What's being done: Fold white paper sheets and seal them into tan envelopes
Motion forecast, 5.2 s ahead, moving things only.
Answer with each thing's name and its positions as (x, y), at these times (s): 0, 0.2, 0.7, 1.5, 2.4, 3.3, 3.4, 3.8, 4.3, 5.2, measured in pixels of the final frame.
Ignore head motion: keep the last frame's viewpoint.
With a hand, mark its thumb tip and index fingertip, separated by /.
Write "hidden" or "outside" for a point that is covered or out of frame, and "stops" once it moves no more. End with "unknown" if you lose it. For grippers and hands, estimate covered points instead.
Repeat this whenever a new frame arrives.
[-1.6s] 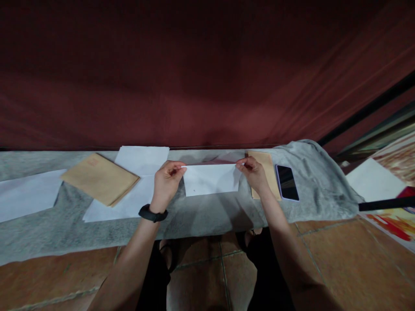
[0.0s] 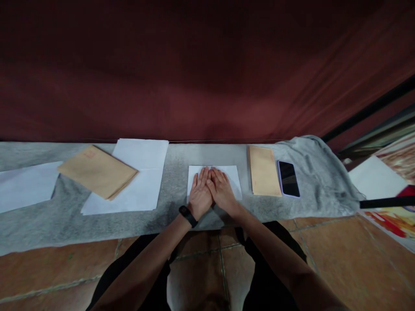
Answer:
left hand: (208, 186)/(211, 172) (209, 187)/(210, 172) (205, 182)/(198, 168) (225, 194)/(221, 178) (207, 181)/(201, 168) (204, 181)/(198, 167) (203, 181)/(197, 167) (198, 181)/(190, 167) (210, 189)/(211, 174) (198, 177)/(198, 165)
right hand: (211, 180)/(209, 172) (210, 185)/(211, 173) (219, 182)/(225, 169) (225, 182)/(230, 170) (222, 180)/(227, 169) (221, 180)/(227, 168) (222, 180)/(229, 168) (225, 180)/(233, 168) (210, 187)/(213, 174) (233, 171)/(229, 168)

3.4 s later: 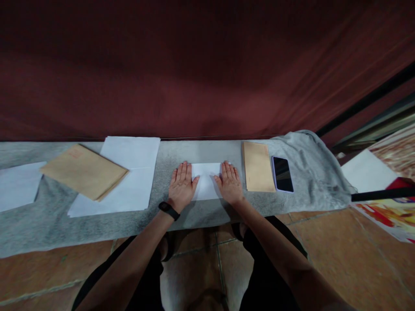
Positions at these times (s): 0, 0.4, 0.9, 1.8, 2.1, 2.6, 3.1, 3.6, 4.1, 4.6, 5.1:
white paper sheet: (207, 181) (206, 181) (207, 181) (207, 182) (207, 178) (205, 169) (205, 180) stops
left hand: (197, 179)/(190, 165) (191, 178)/(183, 165) (203, 186)/(205, 171) (191, 175)/(192, 163) (191, 168)/(194, 159) (190, 182)/(195, 182) (189, 196)/(201, 187) (197, 194)/(203, 185) (208, 181)/(203, 167) (198, 181)/(189, 166) (204, 189)/(201, 173)
right hand: (216, 177)/(223, 164) (219, 177)/(227, 164) (204, 185)/(206, 171) (227, 168)/(223, 165) (223, 160)/(220, 160) (228, 174)/(223, 175) (213, 179)/(207, 173) (204, 182)/(203, 171) (210, 179)/(210, 166) (218, 177)/(224, 164) (214, 178)/(218, 166)

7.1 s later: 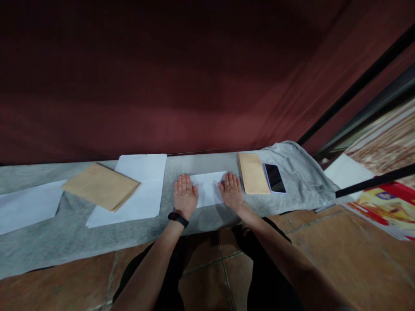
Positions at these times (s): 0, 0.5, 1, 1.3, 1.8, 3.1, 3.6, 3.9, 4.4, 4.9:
white paper sheet: (207, 189) (208, 190) (209, 189) (209, 189) (209, 189) (209, 180) (210, 186) stops
left hand: (196, 188)/(189, 177) (205, 191)/(199, 180) (201, 191)/(193, 179) (205, 196)/(204, 184) (197, 192)/(190, 181) (201, 186)/(189, 177) (199, 193)/(196, 182) (207, 196)/(205, 183) (203, 198)/(194, 185) (208, 184)/(209, 173)
right hand: (219, 185)/(225, 175) (216, 188)/(219, 177) (218, 186)/(223, 175) (209, 194)/(210, 182) (221, 187)/(226, 175) (214, 192)/(213, 191) (227, 186)/(224, 180) (211, 200)/(208, 188) (220, 195)/(222, 183) (207, 178)/(204, 171)

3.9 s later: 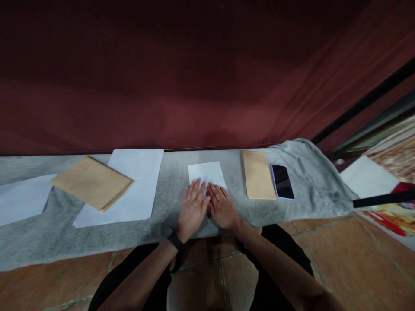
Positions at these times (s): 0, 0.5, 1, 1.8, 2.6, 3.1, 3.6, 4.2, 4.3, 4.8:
left hand: (205, 198)/(203, 184) (200, 200)/(191, 185) (207, 184)/(209, 171) (195, 180)/(192, 179) (190, 183)/(191, 186) (190, 190)/(198, 188) (206, 186)/(199, 174) (204, 183)/(202, 171) (203, 185)/(201, 173) (193, 190)/(188, 176)
right hand: (209, 203)/(206, 189) (220, 197)/(223, 183) (205, 178)/(203, 169) (223, 178)/(222, 175) (229, 178)/(227, 180) (218, 185)/(212, 179) (210, 186)/(210, 174) (206, 185)/(207, 175) (205, 188)/(207, 177) (216, 190)/(219, 177)

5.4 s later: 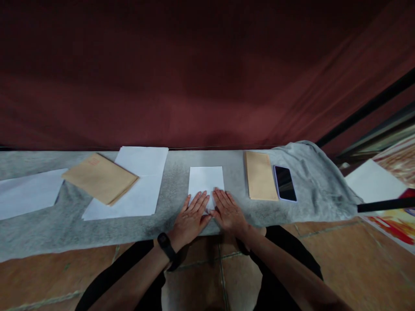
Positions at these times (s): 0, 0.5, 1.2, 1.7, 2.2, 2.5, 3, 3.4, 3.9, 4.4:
left hand: (208, 216)/(210, 198) (189, 222)/(203, 206) (194, 201)/(197, 199) (194, 196)/(195, 193) (194, 191)/(188, 173) (194, 191)/(193, 176) (195, 190)/(196, 180) (207, 192)/(208, 177) (203, 188)/(198, 175) (200, 187)/(193, 174)
right hand: (212, 212)/(213, 194) (229, 206)/(220, 195) (230, 203)/(219, 195) (226, 192)/(225, 196) (226, 188)/(227, 180) (226, 188)/(226, 178) (218, 187)/(216, 179) (203, 188)/(203, 176) (209, 189)/(214, 176) (220, 189)/(223, 176)

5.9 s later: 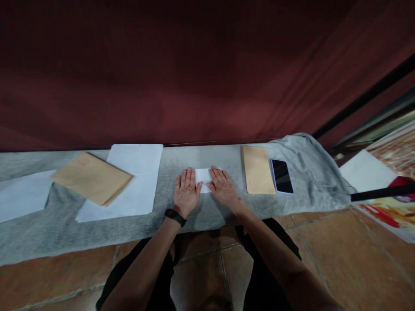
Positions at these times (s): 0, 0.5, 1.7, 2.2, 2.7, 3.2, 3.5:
left hand: (200, 184)/(193, 171) (195, 185)/(189, 171) (210, 205)/(211, 189) (200, 197)/(194, 182) (205, 187)/(205, 173) (199, 183)/(193, 170) (198, 185)/(190, 172)
right hand: (208, 185)/(210, 171) (217, 182)/(219, 169) (209, 200)/(213, 182) (215, 199)/(219, 181) (204, 187)/(206, 174) (210, 184)/(215, 170) (214, 185)/(220, 170)

